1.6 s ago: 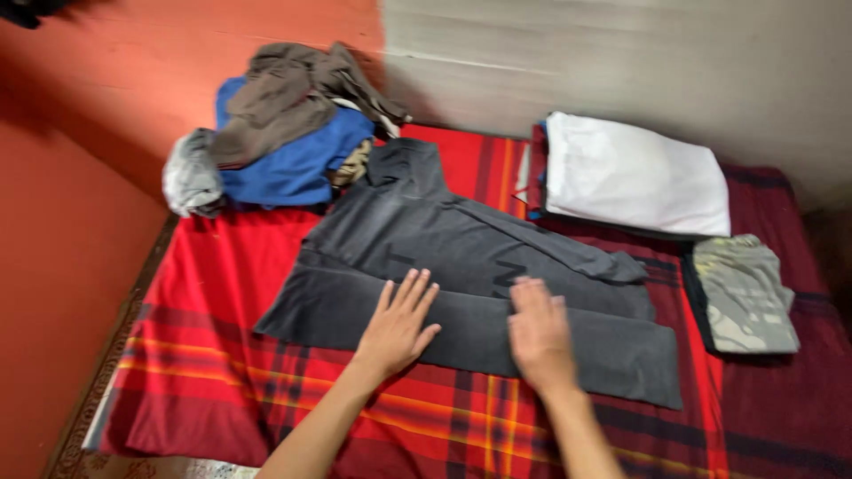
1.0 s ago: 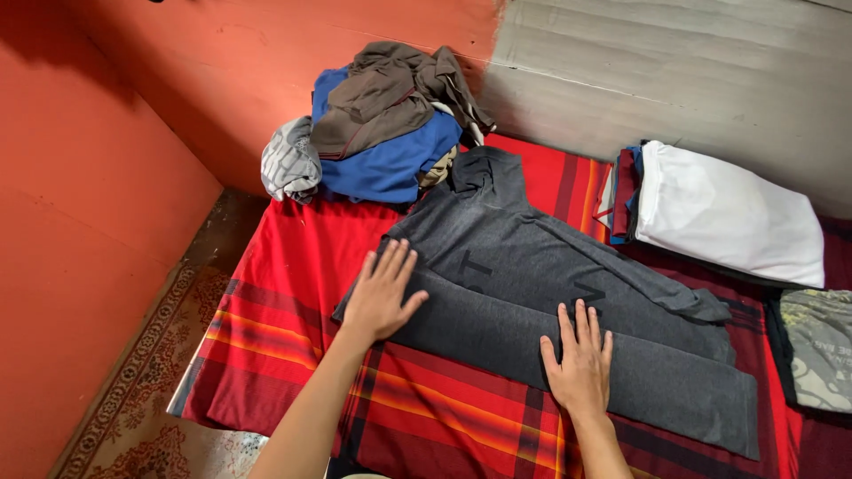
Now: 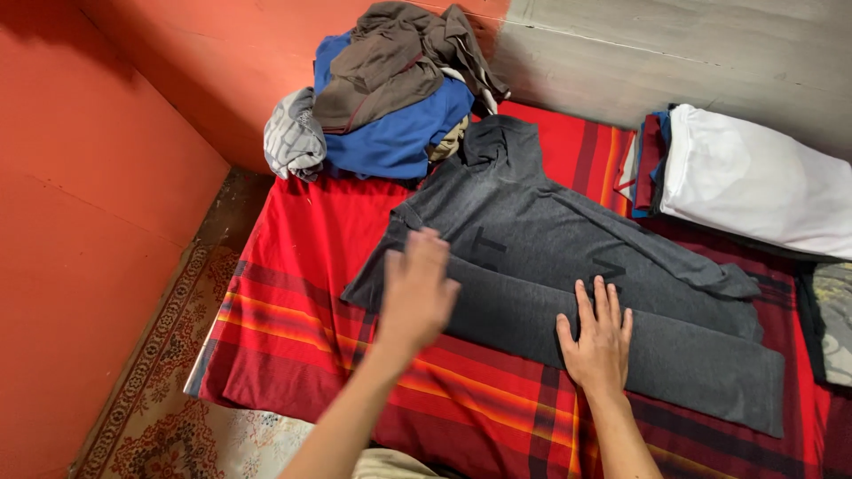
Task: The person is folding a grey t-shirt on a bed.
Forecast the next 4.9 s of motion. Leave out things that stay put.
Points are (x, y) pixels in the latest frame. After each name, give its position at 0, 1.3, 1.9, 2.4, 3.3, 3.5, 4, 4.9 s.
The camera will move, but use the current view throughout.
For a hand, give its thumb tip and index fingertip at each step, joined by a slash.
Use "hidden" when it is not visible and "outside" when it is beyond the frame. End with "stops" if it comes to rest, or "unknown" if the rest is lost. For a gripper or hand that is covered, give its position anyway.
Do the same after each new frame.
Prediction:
left hand: (455, 285)/(438, 241) (463, 285)/(454, 247) (463, 288)/(453, 249) (461, 287)/(455, 250) (607, 386)/(609, 363) (610, 396)/(612, 384) (609, 399)/(610, 391) (511, 330)/(529, 308)
right hand: (562, 316)/(581, 282) (576, 337)/(609, 303) (519, 332)/(543, 289) (726, 363)/(771, 346) (758, 430)/(785, 408) (759, 439)/(764, 426) (781, 448)/(780, 440) (690, 397)/(703, 356)

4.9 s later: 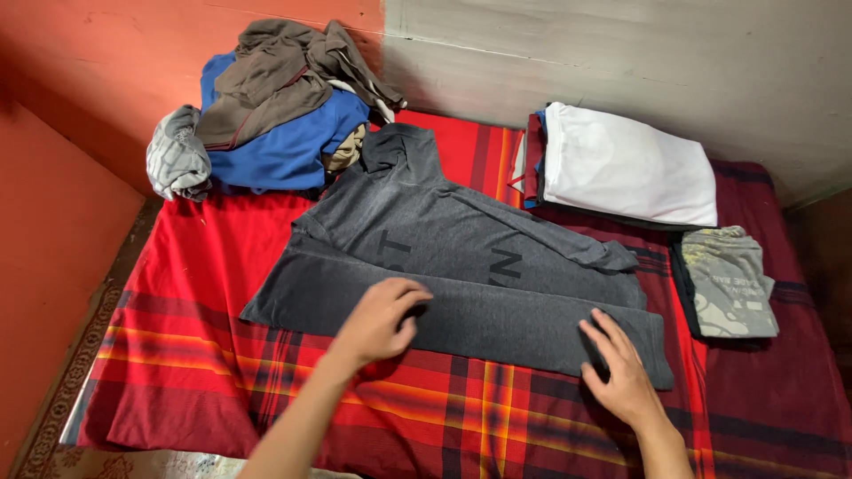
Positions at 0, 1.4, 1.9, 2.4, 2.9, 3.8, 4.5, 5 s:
dark grey t-shirt: (450, 270) (452, 266) (452, 266) (455, 263) (450, 291) (446, 297) (438, 301) (439, 303)
left hand: (412, 319)/(426, 296) (335, 276)/(350, 272) (323, 306)/(348, 281) (300, 304)/(319, 273) (275, 344)/(306, 306) (377, 289)/(366, 264) (436, 218)/(434, 205) (435, 209)/(430, 204)
right hand: (585, 358)/(591, 318) (529, 359)/(541, 320) (615, 364)/(588, 325) (644, 384)/(611, 325) (665, 414)/(617, 360) (538, 319)/(554, 292) (617, 265)/(629, 260) (633, 262)/(639, 258)

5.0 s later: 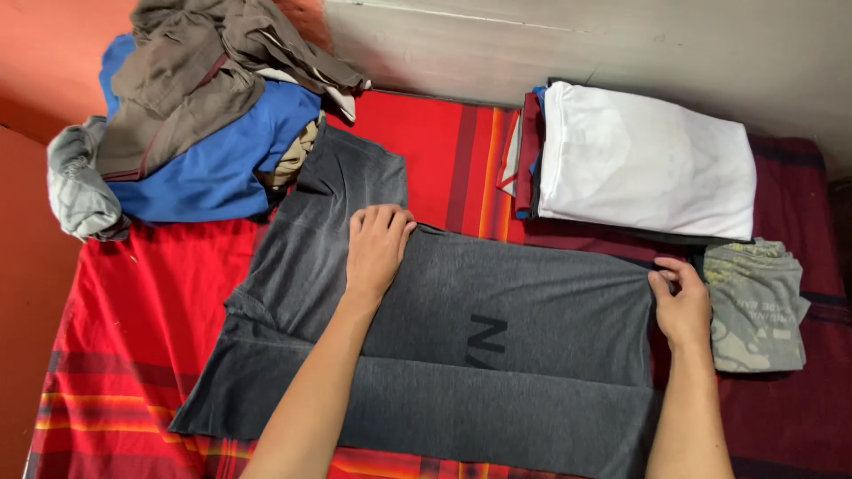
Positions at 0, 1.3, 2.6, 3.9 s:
left hand: (415, 226)/(408, 218) (412, 230)/(405, 222) (402, 274)/(394, 232) (399, 275)/(391, 232)
right hand: (655, 273)/(662, 268) (675, 270)/(681, 267) (503, 312)/(530, 271) (578, 355)/(582, 348)

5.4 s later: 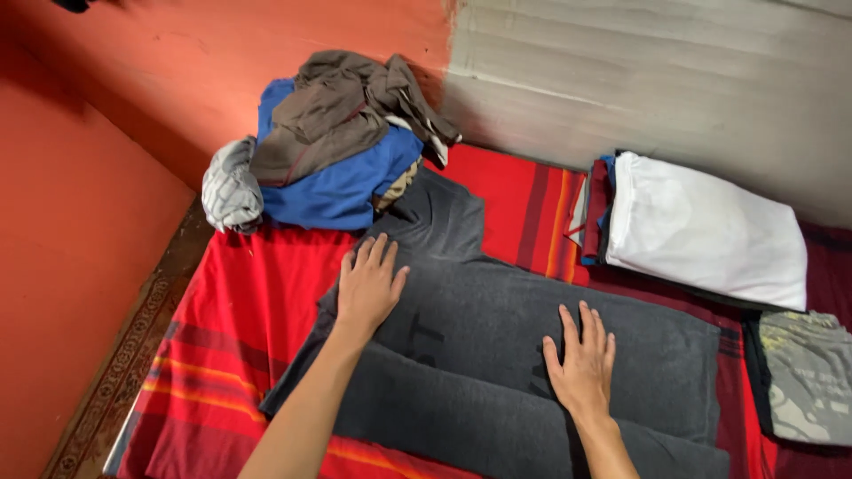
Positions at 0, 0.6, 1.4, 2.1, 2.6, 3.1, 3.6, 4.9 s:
left hand: (406, 270)/(392, 243) (441, 200)/(451, 177) (367, 294)/(380, 284) (384, 256)/(367, 233) (378, 250)/(358, 244) (373, 239)/(363, 239) (367, 232)/(361, 227) (395, 241)/(391, 237)
right hand: (548, 339)/(565, 308) (476, 218)/(485, 203) (445, 309)/(442, 298) (467, 287)/(479, 270) (474, 277)/(484, 265) (479, 273)/(484, 265) (479, 270)/(482, 262) (471, 264)/(477, 257)

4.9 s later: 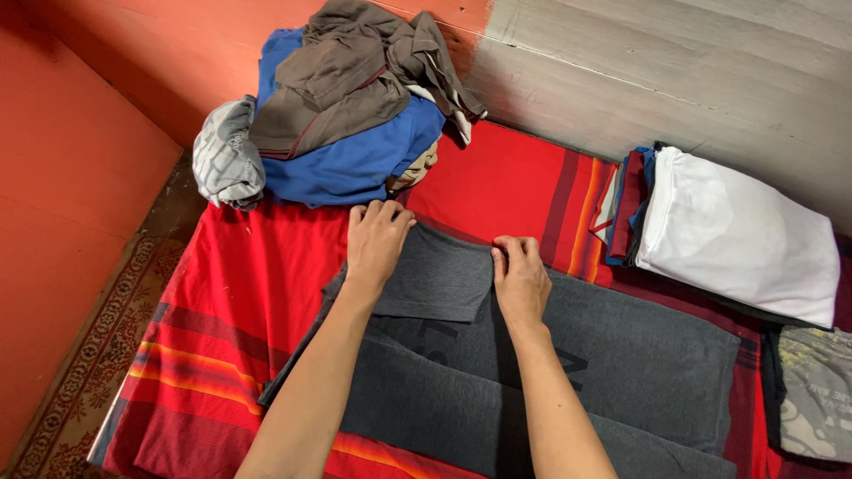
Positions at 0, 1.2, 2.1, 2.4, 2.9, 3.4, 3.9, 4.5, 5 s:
left hand: (414, 221)/(410, 216) (387, 268)/(386, 246) (501, 269)/(505, 251) (497, 266)/(500, 259) (493, 275)/(494, 268) (508, 285)/(510, 267) (534, 278)/(538, 272) (489, 289)/(498, 274) (380, 279)/(360, 269)
right hand: (494, 250)/(501, 243) (465, 311)/(468, 295) (686, 325)/(692, 311) (698, 336)/(702, 328) (723, 351)/(721, 342) (702, 352)/(708, 343) (622, 316)/(621, 303) (707, 346)/(713, 324) (459, 332)/(459, 317)

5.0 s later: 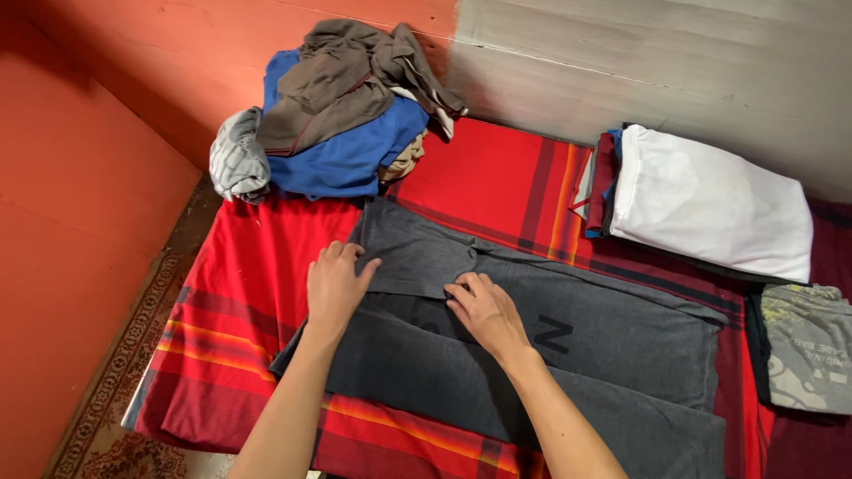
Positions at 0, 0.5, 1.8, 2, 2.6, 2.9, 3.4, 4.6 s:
left hand: (376, 261)/(358, 253) (370, 262)/(354, 259) (496, 270)/(506, 260) (499, 267)/(503, 252) (494, 275)/(497, 267) (502, 271)/(504, 257) (492, 275)/(504, 266) (438, 273)/(427, 235)
right hand: (449, 303)/(449, 290) (446, 302)/(445, 293) (683, 313)/(677, 296) (706, 320)/(698, 303) (708, 330)/(709, 324) (572, 291)/(574, 263) (611, 292)/(607, 280) (558, 298)/(597, 267)

